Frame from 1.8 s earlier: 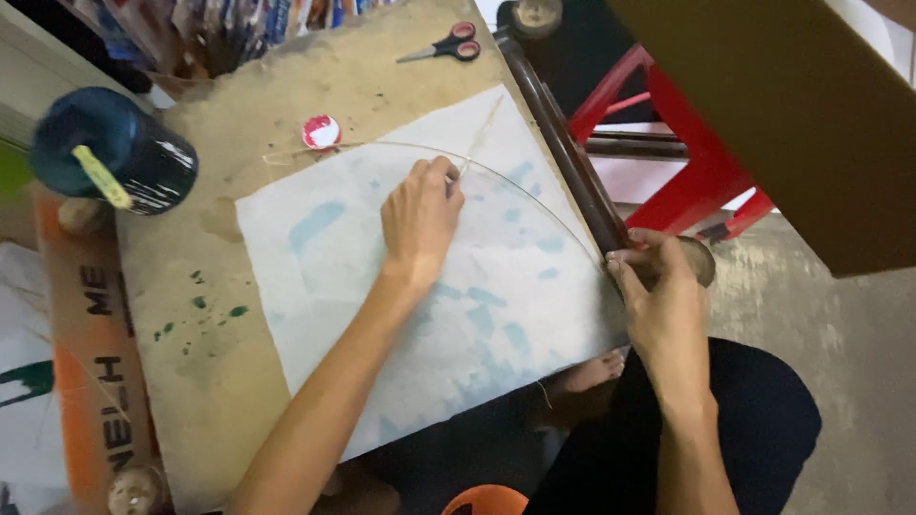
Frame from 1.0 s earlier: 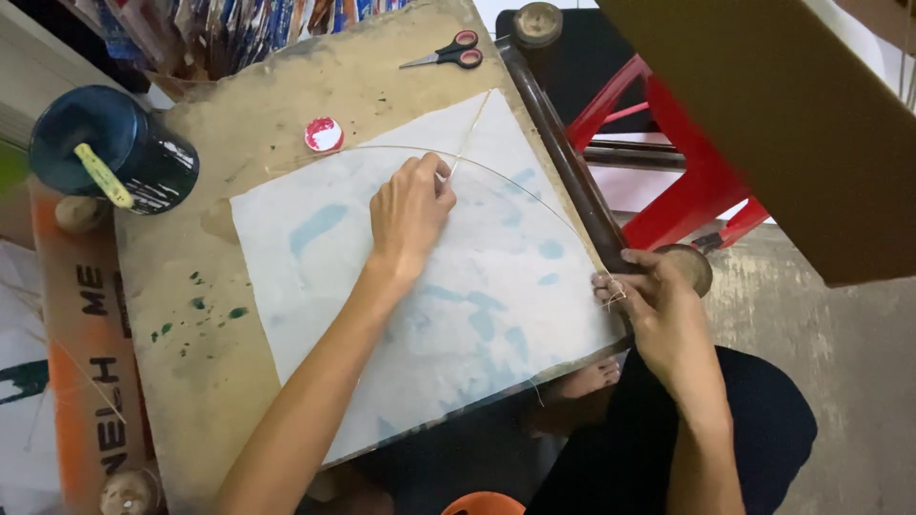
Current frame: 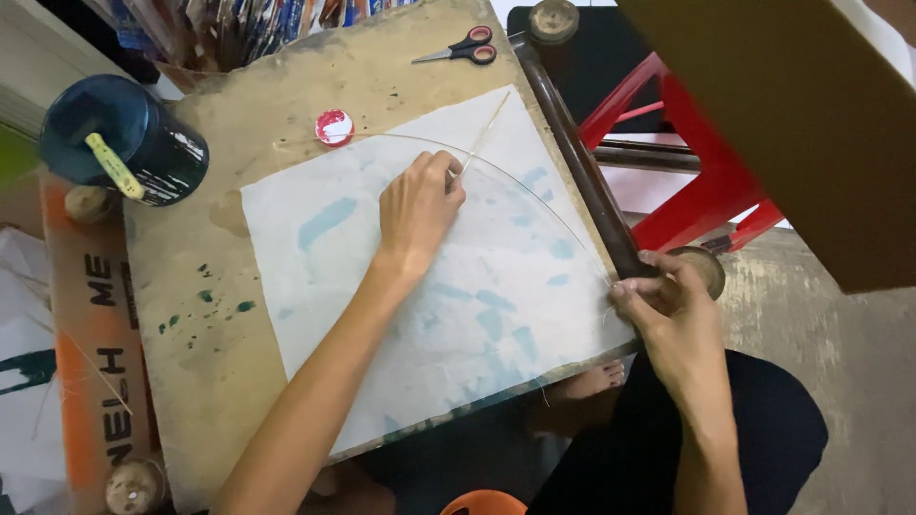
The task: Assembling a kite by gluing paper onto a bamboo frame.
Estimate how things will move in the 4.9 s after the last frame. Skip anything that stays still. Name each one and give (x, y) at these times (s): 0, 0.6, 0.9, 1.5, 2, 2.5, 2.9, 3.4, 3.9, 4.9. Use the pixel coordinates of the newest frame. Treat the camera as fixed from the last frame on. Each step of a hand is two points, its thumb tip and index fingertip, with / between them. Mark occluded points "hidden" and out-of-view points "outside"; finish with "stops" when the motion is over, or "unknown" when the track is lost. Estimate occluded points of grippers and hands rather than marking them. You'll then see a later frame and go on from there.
left hand: (449, 184)/(454, 175) (452, 184)/(455, 176) (453, 185)/(457, 177) (443, 189)/(443, 170) (451, 195)/(453, 186) (449, 191)/(450, 189) (507, 194)/(509, 191) (587, 252)/(586, 264) (590, 261)/(585, 268) (595, 268)/(592, 270)
right hand: (615, 290)/(642, 256) (606, 291)/(632, 257) (603, 293)/(630, 256) (601, 293)/(625, 258) (619, 303)/(642, 269) (612, 305)/(634, 267) (613, 297)/(633, 273) (615, 298)/(641, 284) (607, 305)/(634, 288) (615, 302)/(646, 275)

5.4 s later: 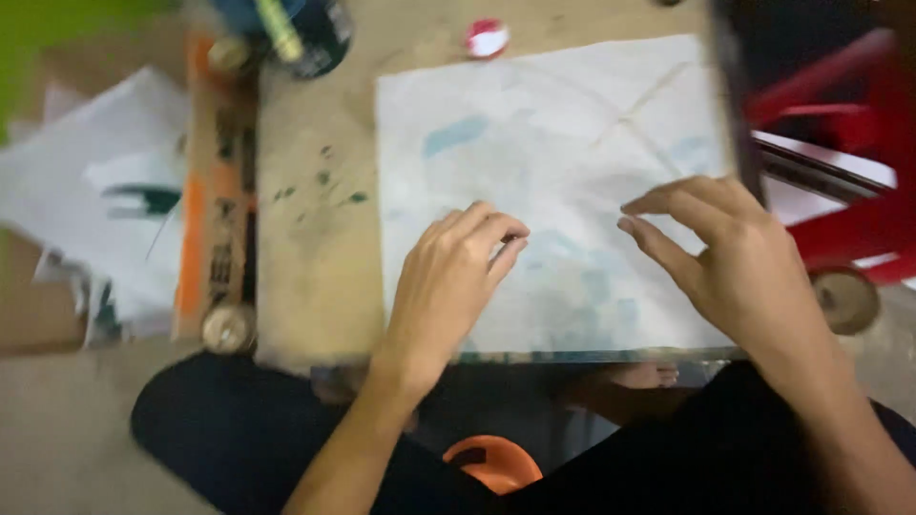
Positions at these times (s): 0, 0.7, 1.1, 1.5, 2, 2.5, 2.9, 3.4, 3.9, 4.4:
left hand: (521, 248)/(516, 241) (486, 246)/(493, 250) (491, 226)/(513, 228) (526, 220)/(526, 219) (523, 225)/(528, 220) (522, 229)/(532, 215) (529, 230)/(529, 217) (533, 233)/(529, 215) (533, 232)/(529, 218) (552, 210)/(545, 202)
right hand: (628, 231)/(633, 218) (580, 172)/(586, 167) (554, 183)/(572, 181) (556, 194)/(568, 187) (553, 196)/(571, 186) (561, 183)/(571, 181) (599, 165)/(598, 151) (621, 149)/(612, 137) (614, 153)/(613, 140) (577, 164)/(614, 141)

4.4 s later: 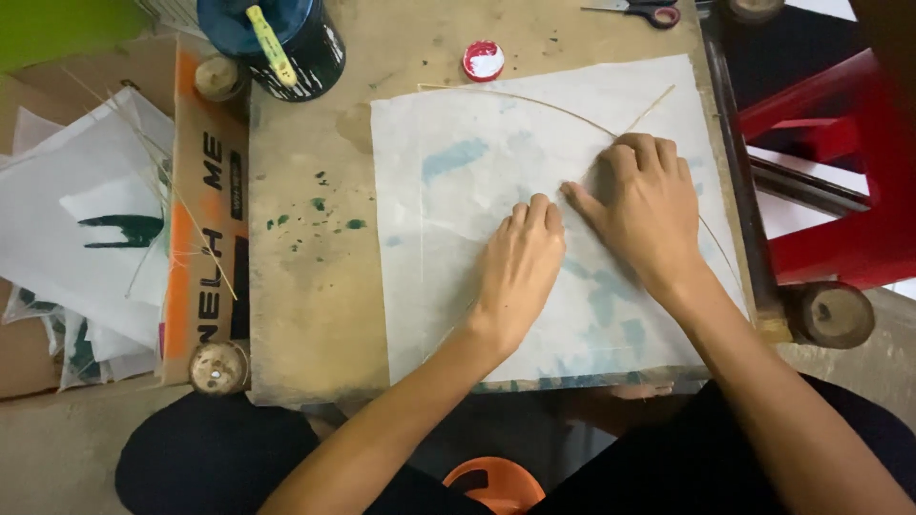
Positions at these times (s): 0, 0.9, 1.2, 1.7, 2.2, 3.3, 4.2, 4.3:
bamboo kite frame: (570, 190) (557, 200) (566, 188) (565, 183) (570, 182) (580, 175) (563, 183) (562, 187)
white kite paper sheet: (555, 229) (552, 236) (565, 234) (565, 231) (567, 233) (576, 223) (573, 234) (572, 238)
left hand: (551, 233)/(543, 224) (589, 170)/(588, 171) (600, 170)/(599, 164) (612, 149)/(607, 148) (629, 142)/(624, 136) (627, 131)/(638, 123) (609, 146)/(618, 139) (614, 154)/(627, 136)
right hand: (573, 186)/(609, 163) (624, 169)/(613, 162) (658, 148)/(647, 130) (673, 139)/(641, 132) (694, 125)/(667, 96) (687, 119)/(664, 99) (658, 131)/(643, 125) (658, 135)/(640, 128)

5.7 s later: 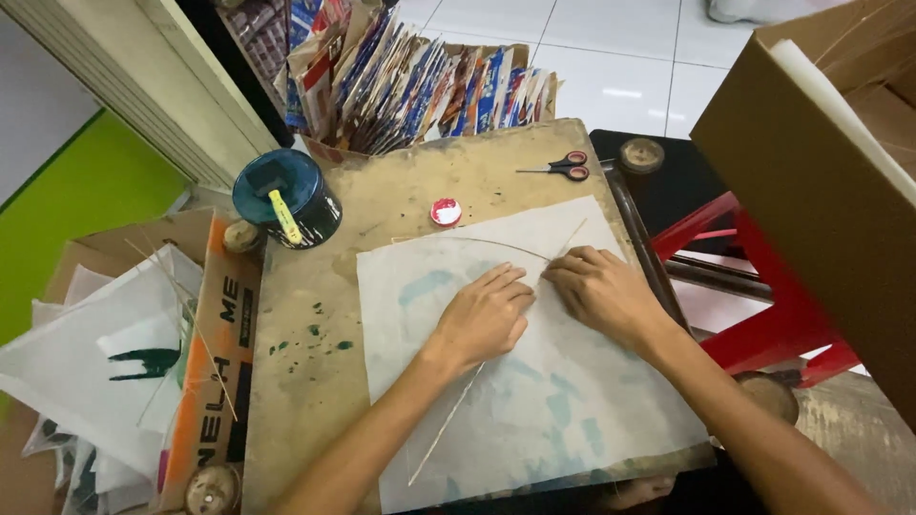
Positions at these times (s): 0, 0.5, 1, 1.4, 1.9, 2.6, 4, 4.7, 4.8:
bamboo kite frame: (518, 308) (519, 307) (516, 312) (518, 310) (515, 313) (511, 314) (502, 316) (494, 319) (493, 316)
white kite paper sheet: (522, 348) (522, 348) (516, 339) (515, 339) (515, 341) (511, 337) (503, 336) (496, 336) (494, 334)
left hand: (522, 313)/(530, 299) (513, 325)/(525, 311) (501, 338)/(514, 323) (495, 348)/(507, 333) (487, 357)/(498, 343) (466, 389)/(478, 377) (434, 449)/(448, 423) (419, 482)/(428, 456) (411, 488)/(423, 458)
right hand: (563, 286)/(559, 290) (553, 299)/(546, 297) (544, 305)/(539, 302) (533, 321)/(531, 321) (523, 335)/(519, 337) (502, 358)/(507, 360) (479, 394)/(480, 392) (451, 434)/(457, 435) (449, 433)/(453, 433)

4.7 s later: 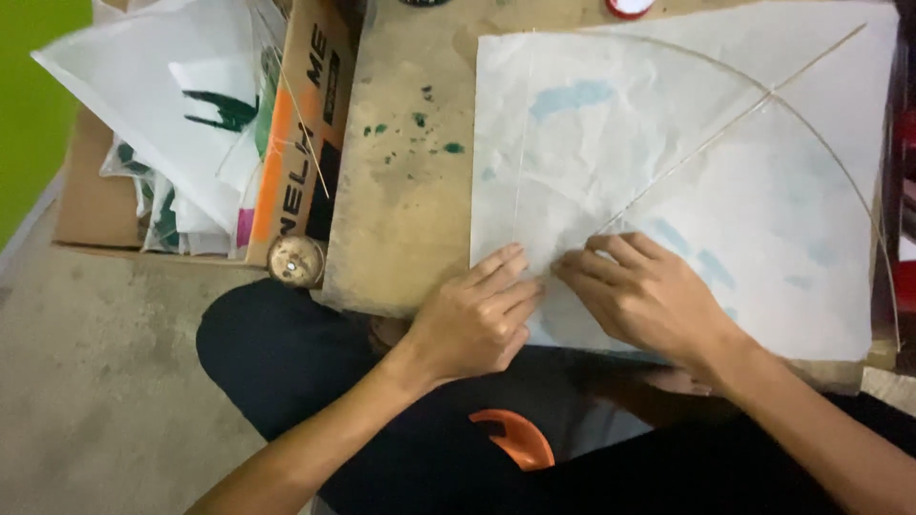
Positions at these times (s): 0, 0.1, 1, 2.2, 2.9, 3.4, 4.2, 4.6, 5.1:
bamboo kite frame: (687, 159) (687, 154) (688, 159) (690, 159) (711, 151) (720, 150) (718, 155) (712, 158) (688, 173)
white kite paper sheet: (678, 182) (676, 179) (677, 185) (680, 185) (685, 195) (693, 188) (683, 196) (675, 206) (662, 216)
left hand: (526, 317)/(538, 295) (514, 320)/(532, 295) (501, 340)/(528, 314) (508, 338)/(535, 306) (538, 308)/(530, 313) (568, 287)/(570, 273) (616, 254)/(605, 250) (631, 238)/(621, 235) (654, 196)/(644, 198)
right hand: (572, 281)/(577, 284) (570, 279)/(572, 280) (552, 313)/(542, 307) (563, 318)/(541, 304) (591, 279)/(571, 256) (608, 267)/(595, 244) (652, 230)/(640, 207) (675, 217)/(659, 193) (695, 194)/(683, 184)

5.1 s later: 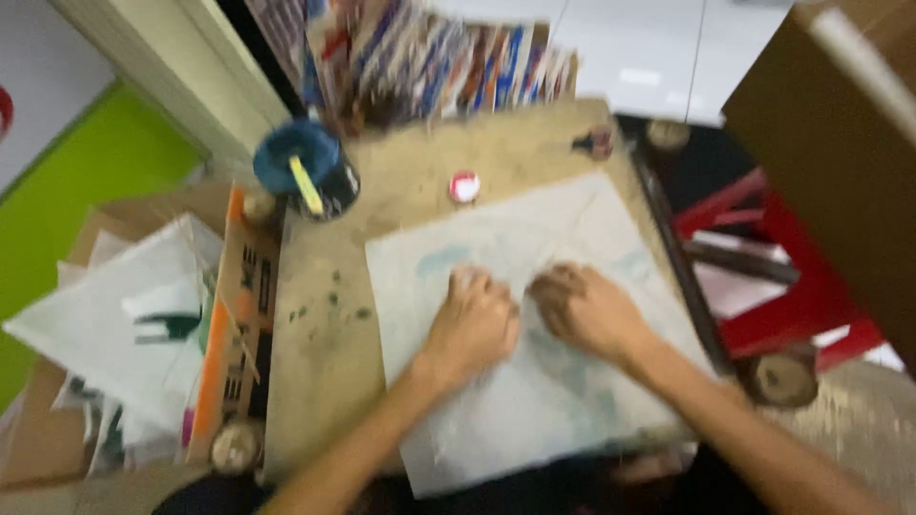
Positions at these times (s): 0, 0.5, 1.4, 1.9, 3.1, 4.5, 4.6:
bamboo kite frame: (532, 290) (525, 287) (540, 271) (541, 270) (536, 282) (515, 298) (514, 297)
left hand: (511, 315)/(509, 317) (520, 297)/(520, 292) (543, 265)/(540, 265) (557, 257)/(559, 250) (525, 302)/(530, 298) (448, 428)/(461, 421) (444, 452)/(446, 445)
right hand: (544, 304)/(536, 298) (553, 293)/(544, 289) (576, 252)/(563, 243) (590, 239)/(575, 227) (581, 240)/(569, 239) (495, 364)/(497, 366) (497, 368)/(481, 357)

